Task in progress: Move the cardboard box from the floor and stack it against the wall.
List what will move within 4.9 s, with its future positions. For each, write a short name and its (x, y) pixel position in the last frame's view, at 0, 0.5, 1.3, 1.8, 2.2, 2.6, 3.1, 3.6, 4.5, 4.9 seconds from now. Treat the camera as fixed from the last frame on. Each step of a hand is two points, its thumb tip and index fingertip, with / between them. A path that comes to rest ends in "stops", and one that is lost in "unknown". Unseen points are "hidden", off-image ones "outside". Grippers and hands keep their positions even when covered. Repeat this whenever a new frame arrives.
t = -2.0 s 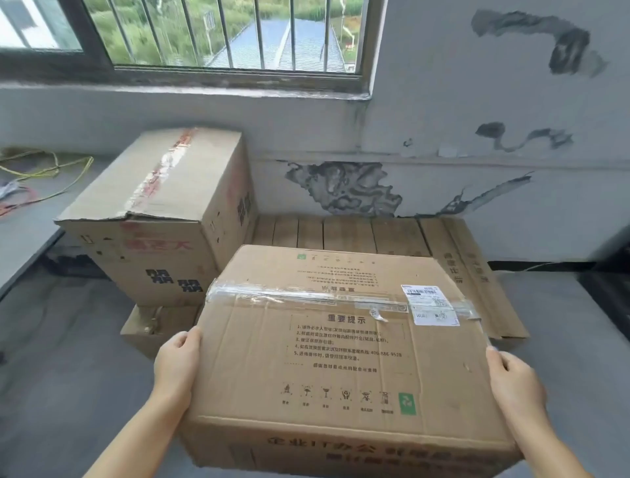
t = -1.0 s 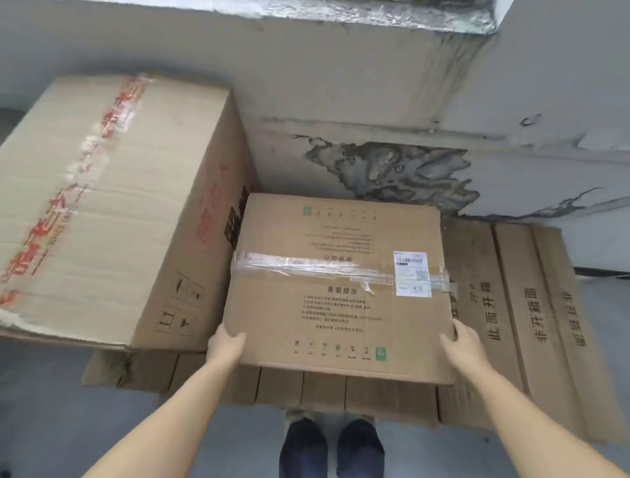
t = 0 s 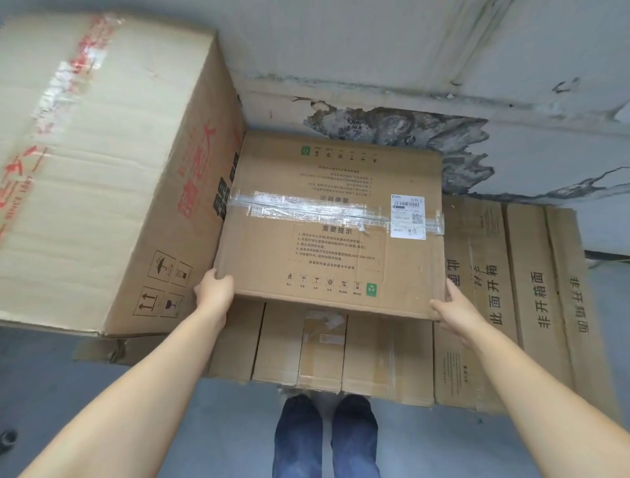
cardboard box with white shipping label: (332, 225) (338, 241) stops
left hand: (224, 278)/(213, 266) (209, 387)/(226, 357) outside unknown
right hand: (430, 301)/(443, 276) (442, 449)/(469, 406) unknown

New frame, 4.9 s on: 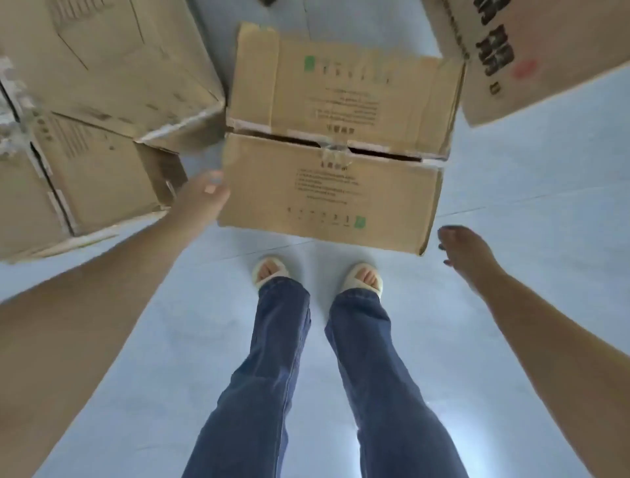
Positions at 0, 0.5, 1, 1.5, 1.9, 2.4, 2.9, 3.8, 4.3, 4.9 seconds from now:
cardboard box with loosely taped flaps: (337, 146) (331, 167) (364, 212) (253, 262) (162, 411) outside outside outside outside outside
right hand: (440, 230)/(438, 229) (421, 215)/(427, 223) (618, 158)/(588, 202) unknown

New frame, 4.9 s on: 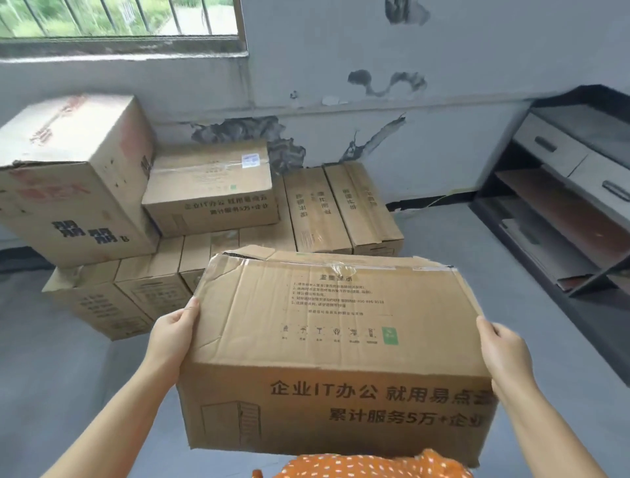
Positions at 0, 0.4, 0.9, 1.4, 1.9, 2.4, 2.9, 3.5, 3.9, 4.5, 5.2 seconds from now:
cardboard box with loosely taped flaps: (337, 350) (343, 260) (356, 189) (327, 192) (321, 195) (323, 183) (324, 189) (324, 189) hidden hidden hidden
left hand: (197, 298)/(210, 321) (236, 206)/(244, 226) (266, 139)/(268, 149) (277, 182)/(275, 187) (281, 184)/(278, 187) (287, 180)/(280, 177) (285, 140)/(292, 129) (392, 210)/(411, 201) (565, 431)/outside unknown
right hand: (483, 319)/(495, 344) (443, 189)/(451, 201) (417, 120)/(420, 127) (382, 168)/(382, 174) (380, 175)/(379, 183) (373, 160)/(378, 155) (364, 160)/(369, 142) (457, 273)/(486, 270) outside unknown

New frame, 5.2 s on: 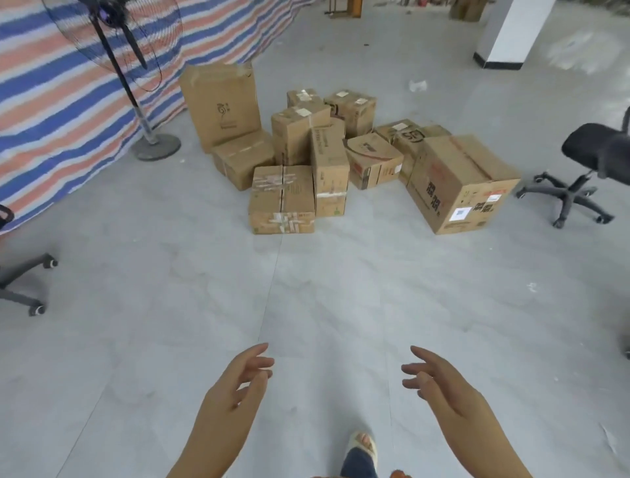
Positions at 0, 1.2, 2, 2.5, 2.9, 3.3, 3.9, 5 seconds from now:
cardboard box with many white tape strips: (282, 199) (282, 199) (282, 199) (285, 199) (285, 211) (272, 192) (256, 140) (173, 175)
left hand: (261, 376)/(274, 351) (234, 119)/(238, 108) (252, 104)/(257, 102) (264, 165)/(266, 167) (267, 171)/(266, 170) (269, 150)/(264, 150) (219, 97)/(218, 100) (110, 183)/(119, 182)
right hand: (419, 383)/(405, 358) (300, 125)/(296, 123) (284, 121)/(281, 121) (267, 195)/(268, 204) (264, 214)/(265, 223) (280, 193)/(276, 197) (288, 128)/(287, 131) (200, 112)/(203, 120)

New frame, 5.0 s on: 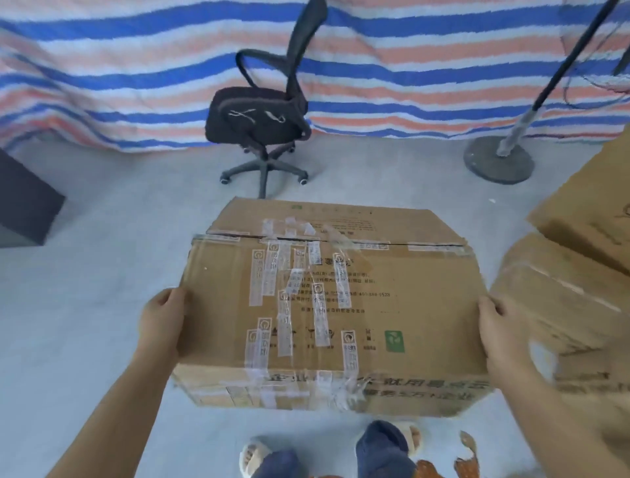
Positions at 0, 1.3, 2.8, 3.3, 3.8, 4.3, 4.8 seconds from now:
cardboard box with many white tape strips: (333, 306) outside outside hidden hidden hidden hidden
left hand: (182, 295)/(190, 304) outside unknown
right hand: (485, 299)/(472, 310) outside outside unknown

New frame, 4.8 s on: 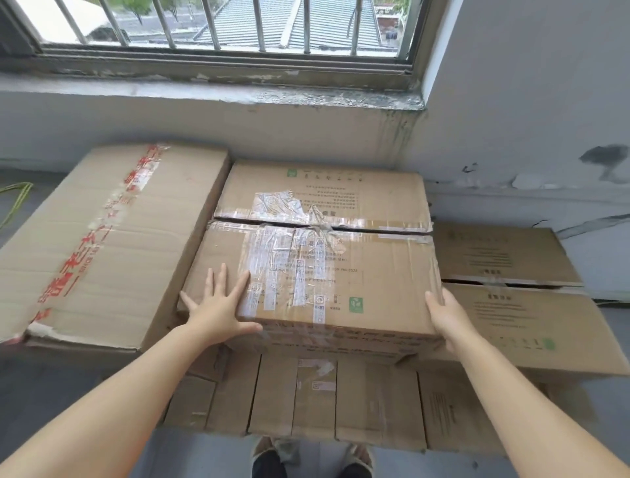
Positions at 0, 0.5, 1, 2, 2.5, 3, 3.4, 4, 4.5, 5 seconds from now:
cardboard box with many white tape strips: (320, 254) (321, 250) (290, 277) hidden hidden hidden hidden hidden hidden hidden
left hand: (264, 325)/(248, 270) (266, 312)/(249, 267) (241, 350)/(251, 312) unknown
right hand: (428, 290)/(432, 285) (431, 289)/(436, 275) (404, 422)/(429, 379) unknown

